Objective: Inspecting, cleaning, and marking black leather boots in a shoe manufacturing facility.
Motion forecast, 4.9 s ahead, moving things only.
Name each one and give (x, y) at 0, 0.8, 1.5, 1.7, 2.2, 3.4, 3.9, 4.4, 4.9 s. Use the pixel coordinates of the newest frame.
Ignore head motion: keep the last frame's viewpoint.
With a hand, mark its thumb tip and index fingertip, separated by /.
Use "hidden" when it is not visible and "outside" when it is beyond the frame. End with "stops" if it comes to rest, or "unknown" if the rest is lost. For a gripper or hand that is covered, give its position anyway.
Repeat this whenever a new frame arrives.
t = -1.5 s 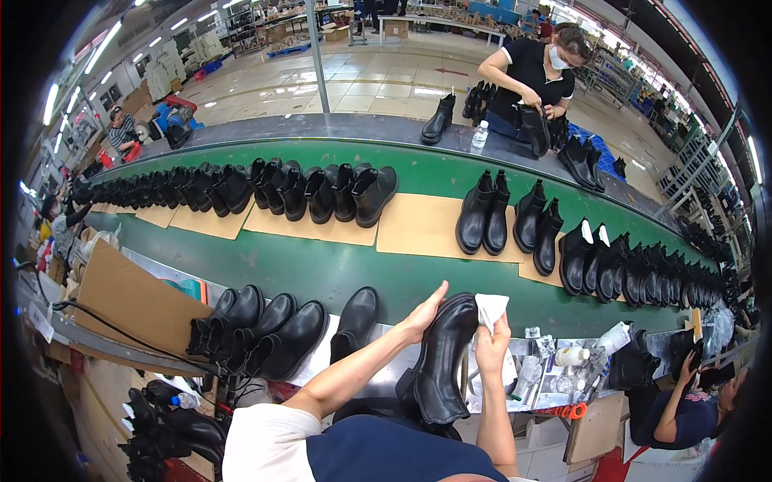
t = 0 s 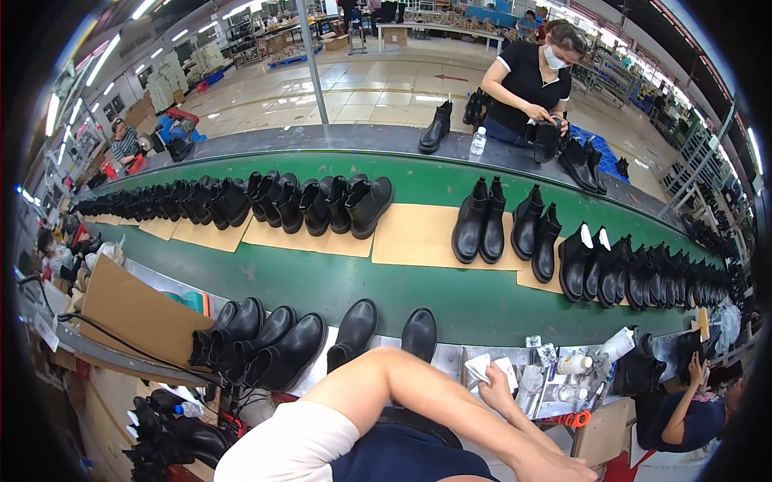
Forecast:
white wiping cloth: (479, 366) (487, 378) (486, 380) (484, 375) (483, 379) (554, 368) (557, 367) stops
left hand: outside outside outside outside outside (552, 481)/(565, 472) (184, 397)/(187, 304) (180, 428)/(145, 370) (297, 280)/(317, 282)
right hand: (483, 384)/(480, 377) (489, 396)/(485, 388) (489, 396)/(485, 388) (486, 393)/(481, 383) (483, 397)/(480, 390) (544, 378)/(558, 369) (522, 359)/(530, 348) (514, 367)/(521, 355) (443, 360)/(452, 354)

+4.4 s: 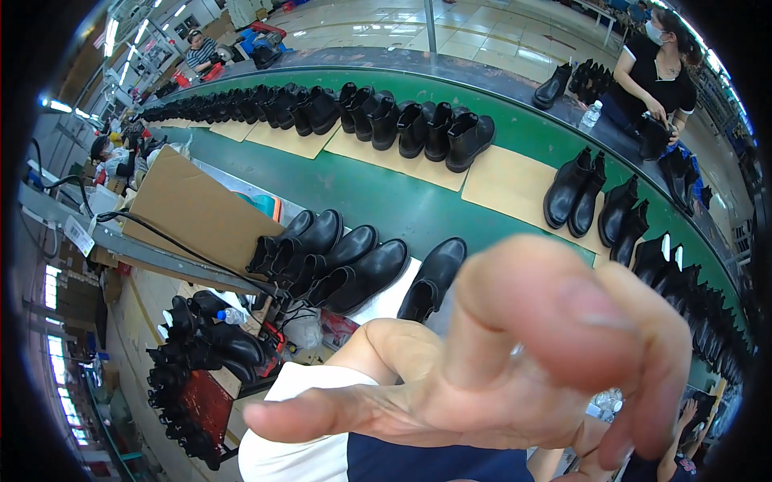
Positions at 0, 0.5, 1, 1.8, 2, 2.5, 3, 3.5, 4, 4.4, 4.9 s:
black leather ankle boot: (501, 300) (501, 300) (504, 307) (522, 271) (494, 309) (498, 316) (533, 322) (541, 325) (504, 312) stops
black leather ankle boot: (432, 281) (432, 281) (464, 291) (482, 258) (450, 289) (450, 293) (462, 292) (460, 289) (452, 300) (477, 326) (473, 317)
left hand: (305, 404)/(293, 316) (411, 197)/(427, 206) (457, 283)/(448, 280) (461, 253)/(471, 261) (436, 283)/(435, 285) (460, 278)/(445, 256) (482, 271)/(498, 277) (468, 262)/(492, 278) (449, 258)/(462, 261) (496, 313)/(508, 290) (498, 301)/(511, 268)
right hand: (575, 356)/(585, 347) (519, 324)/(527, 320) (516, 309)/(502, 310) (534, 285)/(520, 284) (507, 318)/(499, 322) (498, 297)/(515, 290) (543, 303)/(520, 293) (558, 302)/(533, 285) (504, 294)/(536, 293) (545, 236)/(536, 210) (547, 230)/(537, 215)

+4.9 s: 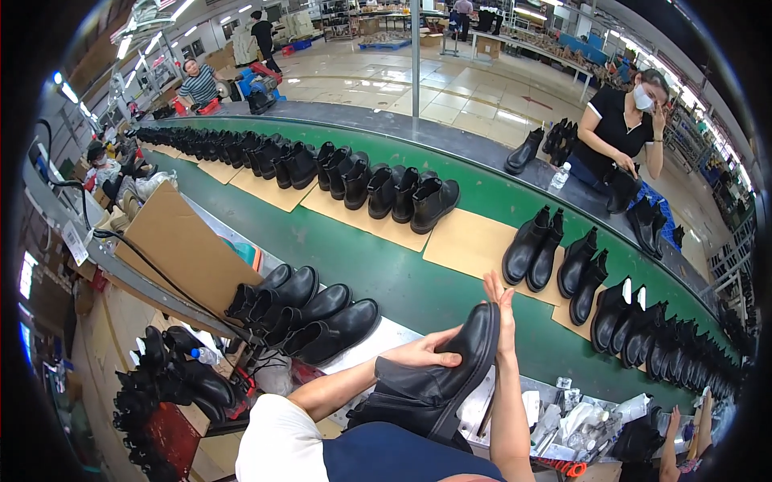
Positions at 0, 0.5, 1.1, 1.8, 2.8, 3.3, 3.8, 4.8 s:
black leather ankle boot: (477, 371) (468, 371) (479, 406) (502, 373) (482, 325) (506, 328) (503, 342) (506, 362)
black leather ankle boot: (434, 374) (396, 348) (414, 340) (414, 340) (420, 330) (437, 311) (446, 317) (432, 355)
thin brown marking stick: (486, 417) (486, 417) (486, 417) (486, 417) (486, 417) (486, 417) (486, 417) (484, 373)
left hand: (458, 360)/(472, 330) (410, 332)/(390, 306) (519, 375)/(539, 334) (471, 294)/(468, 278) (395, 328)/(412, 333) (410, 306)/(425, 311) (417, 316)/(429, 320) (414, 385)/(414, 377)
right hand: (506, 294)/(498, 281) (472, 372)/(477, 364) (486, 408)/(476, 371) (481, 384)/(472, 361) (466, 340)/(453, 336) (492, 341)/(475, 335) (492, 359)/(474, 351) (471, 386)/(480, 385)

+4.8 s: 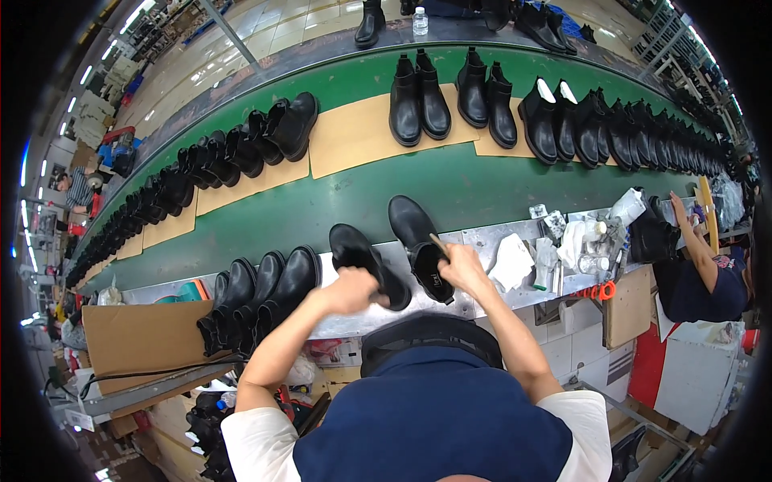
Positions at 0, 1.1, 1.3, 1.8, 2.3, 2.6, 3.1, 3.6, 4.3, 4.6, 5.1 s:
black leather ankle boot: (421, 247) (421, 247) (421, 247) (421, 247) (421, 247) (458, 256) (403, 262) (417, 288) stops
black leather ankle boot: (368, 265) (360, 237) (365, 235) (366, 238) (370, 253) (379, 246) stops
thin brown marking stick: (440, 247) (372, 226) (376, 225) (378, 228) (472, 245) (474, 242) (432, 267) (415, 314) stops
left hand: (378, 302)/(375, 293) (344, 241)/(365, 231) (348, 240)/(366, 229) (348, 242)/(365, 232) (366, 292)/(362, 281) (405, 325)/(410, 283) (375, 235)/(389, 231) (388, 278)/(402, 286) (388, 283)/(398, 304) stops
right hand: (439, 266)/(449, 259) (388, 232)/(403, 243) (394, 233)/(407, 247) (395, 230)/(403, 251) (463, 266)/(479, 252) (467, 262)/(472, 262) (441, 266)/(440, 275) (424, 316)/(437, 316) (428, 326)/(439, 322) stops

